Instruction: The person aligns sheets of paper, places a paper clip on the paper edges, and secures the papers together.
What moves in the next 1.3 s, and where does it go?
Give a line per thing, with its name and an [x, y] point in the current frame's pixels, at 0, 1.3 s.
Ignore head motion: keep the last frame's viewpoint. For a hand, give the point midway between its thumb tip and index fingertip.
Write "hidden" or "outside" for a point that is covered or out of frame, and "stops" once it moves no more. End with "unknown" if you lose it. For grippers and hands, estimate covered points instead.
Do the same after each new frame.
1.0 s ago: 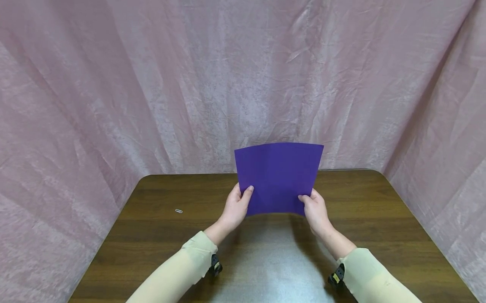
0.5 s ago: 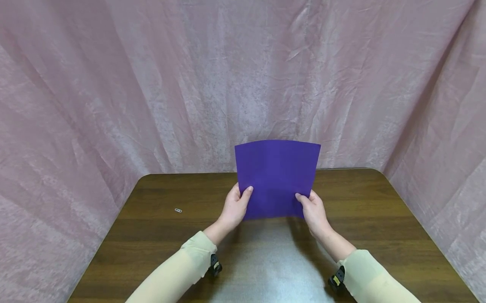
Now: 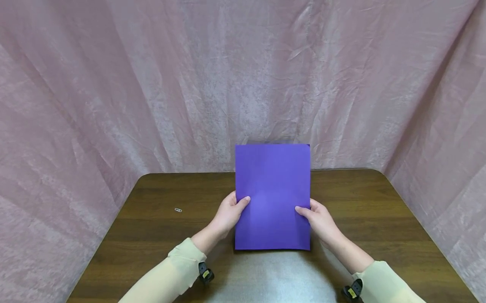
stack of purple paper: [273, 197] [270, 213]
left hand: [248, 195] [247, 213]
right hand: [291, 205] [285, 212]

